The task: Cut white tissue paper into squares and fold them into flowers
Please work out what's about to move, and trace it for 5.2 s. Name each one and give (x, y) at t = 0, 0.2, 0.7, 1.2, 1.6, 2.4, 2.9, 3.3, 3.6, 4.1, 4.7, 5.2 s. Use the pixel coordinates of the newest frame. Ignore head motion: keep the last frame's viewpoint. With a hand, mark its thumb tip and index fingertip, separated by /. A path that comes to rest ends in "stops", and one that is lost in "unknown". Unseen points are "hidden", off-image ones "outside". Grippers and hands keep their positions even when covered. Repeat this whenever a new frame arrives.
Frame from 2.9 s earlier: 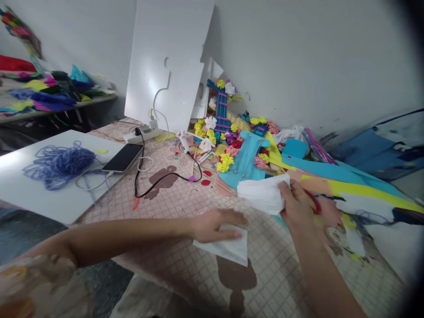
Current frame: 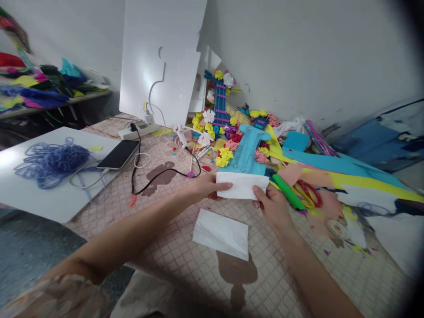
white tissue sheet: (242, 185) (243, 185) (238, 200) (235, 205) (242, 209) (237, 207) (245, 209) (249, 175) (248, 169) (247, 202) (244, 198) (245, 196)
left hand: (235, 186)/(231, 185) (235, 191)/(230, 189) (225, 203)/(219, 203) (224, 188)/(223, 185) (233, 216)/(244, 202) (221, 200)/(231, 193) (237, 225)/(252, 210) (242, 176)/(242, 177) (241, 181)/(239, 178) (244, 183)/(244, 193) (243, 190)/(239, 192) (239, 178)/(233, 187)
right hand: (254, 187)/(252, 186) (257, 186)/(255, 185) (247, 196)/(251, 200) (246, 200)/(251, 203) (250, 199)/(250, 188) (263, 197)/(254, 188) (249, 199)/(252, 199) (267, 178)/(265, 180) (259, 184)/(264, 182) (258, 187)/(264, 188) (254, 185)/(255, 188) (256, 183)/(254, 184)

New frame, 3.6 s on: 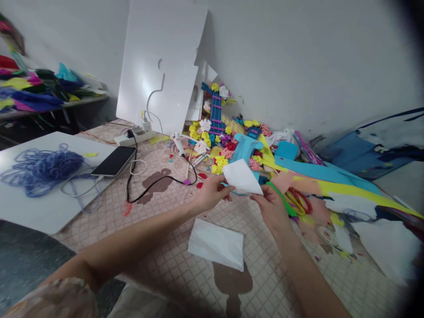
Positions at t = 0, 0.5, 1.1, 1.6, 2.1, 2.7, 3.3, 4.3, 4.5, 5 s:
white tissue sheet: (242, 178) (241, 210) (239, 206) (239, 204) (238, 205) (237, 206) (237, 201) (243, 193) (247, 191) (239, 193)
left hand: (236, 189)/(234, 186) (239, 190)/(239, 200) (238, 198)/(234, 199) (234, 186)/(228, 195) (237, 197)/(229, 199) (233, 198)/(226, 194) (229, 193)/(235, 185) (238, 201)/(230, 179) (236, 205)/(234, 197) (238, 194)/(224, 198)
right hand: (253, 192)/(257, 190) (252, 195)/(257, 196) (248, 192)/(249, 195) (250, 191)/(248, 191) (246, 192)/(244, 187) (252, 190)/(252, 193) (248, 192)/(242, 191) (247, 191)/(245, 190) (252, 190)/(251, 190) (240, 195)/(239, 190)

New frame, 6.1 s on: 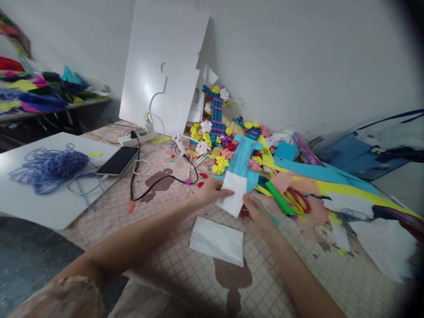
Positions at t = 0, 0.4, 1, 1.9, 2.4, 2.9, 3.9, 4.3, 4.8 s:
white tissue sheet: (232, 193) (240, 198) (237, 190) (238, 186) (238, 198) (231, 181) (218, 158) (217, 156) (221, 159)
red and yellow scissors: (296, 200) (296, 200) (298, 196) (274, 185) (258, 191) (256, 192) (239, 209) (239, 208) (240, 206)
left hand: (235, 194)/(228, 196) (236, 201)/(225, 204) (233, 188)/(224, 196) (235, 186)/(229, 194) (240, 198)/(240, 186) (234, 192)/(235, 178) (217, 163)/(216, 153) (216, 162)/(215, 151) (220, 168)/(220, 153)
right hand: (242, 194)/(236, 203) (253, 189)/(253, 197) (291, 197)/(302, 200) (260, 187)/(260, 189) (243, 196)/(248, 188) (241, 198)/(250, 197) (257, 203)/(225, 215) (257, 203)/(224, 214) (260, 200)/(227, 214)

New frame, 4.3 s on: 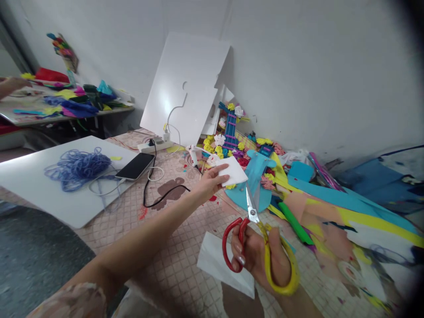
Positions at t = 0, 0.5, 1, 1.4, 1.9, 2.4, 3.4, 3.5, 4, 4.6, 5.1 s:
white tissue sheet: (232, 171) (237, 175) (239, 175) (239, 175) (238, 174) (241, 176) (244, 181) (245, 182) (246, 182) (249, 187) (251, 191)
red and yellow scissors: (256, 230) (258, 227) (260, 226) (260, 226) (261, 227) (262, 226) (263, 227) (264, 226) (266, 227) (272, 227) (274, 228)
left hand: (231, 177)/(230, 166) (235, 184)/(235, 168) (236, 186)/(237, 169) (236, 186)/(238, 168) (235, 186)/(237, 167) (237, 189)/(240, 170) (239, 194)/(242, 172) (240, 196)/(245, 174) (240, 196)/(244, 174) (242, 201)/(248, 178) (244, 206)/(253, 183)
right hand: (275, 226)/(238, 234) (278, 224)/(242, 234) (280, 223)/(245, 234) (277, 223)/(245, 233) (279, 226)/(251, 241) (284, 224)/(250, 239) (284, 225)/(249, 240) (286, 224)/(250, 239) (285, 226)/(256, 240) (291, 223)/(260, 239) (294, 222)/(259, 236)

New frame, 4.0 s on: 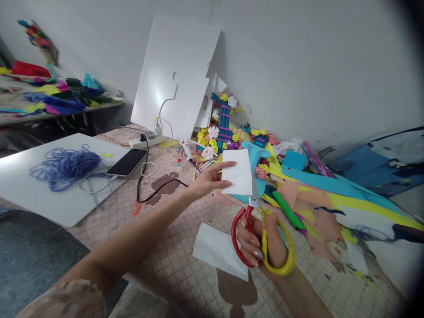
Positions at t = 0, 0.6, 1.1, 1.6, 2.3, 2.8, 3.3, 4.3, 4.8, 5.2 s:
white tissue sheet: (237, 172) (240, 177) (243, 181) (243, 181) (246, 185) (247, 190) (238, 193) (223, 198) stops
red and yellow scissors: (256, 215) (262, 214) (263, 215) (265, 214) (269, 209) (272, 208) (289, 201) (281, 201) (280, 201) (270, 206)
left hand: (232, 186)/(236, 165) (234, 191)/(240, 169) (236, 196)/(244, 173) (236, 196)/(244, 173) (237, 200)/(247, 178) (239, 205)/(250, 183) unknown
right hand: (275, 212)/(247, 227) (281, 209)/(251, 226) (284, 208)/(249, 223) (286, 209)/(252, 223) (292, 208)/(257, 223) (292, 205)/(260, 220) (303, 197)/(276, 209) (292, 196)/(274, 211) (288, 196)/(270, 209) unknown

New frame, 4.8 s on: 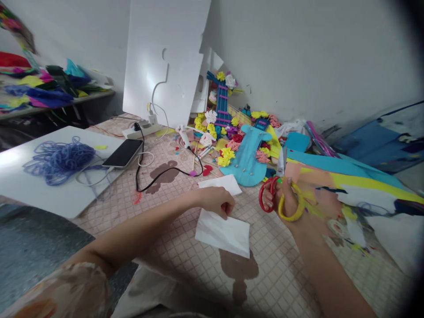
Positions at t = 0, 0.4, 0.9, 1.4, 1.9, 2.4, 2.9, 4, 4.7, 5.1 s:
white tissue sheet: (223, 232) (226, 228) (232, 213) (242, 190) (240, 196) (247, 193) (246, 188) (237, 183) (245, 196) (245, 195)
red and yellow scissors: (282, 182) (271, 188) (258, 195) (265, 192) (272, 189) (278, 186) (277, 186) (276, 190) (296, 210) (296, 210)
left hand: (225, 219)/(227, 217) (229, 210)/(231, 211) (231, 199)/(231, 196) (238, 177)/(235, 176) (239, 184)/(233, 182) (251, 203)/(244, 200) (244, 188)/(236, 175) (237, 174)/(233, 178) (246, 185)/(234, 190) (245, 184)/(235, 180)

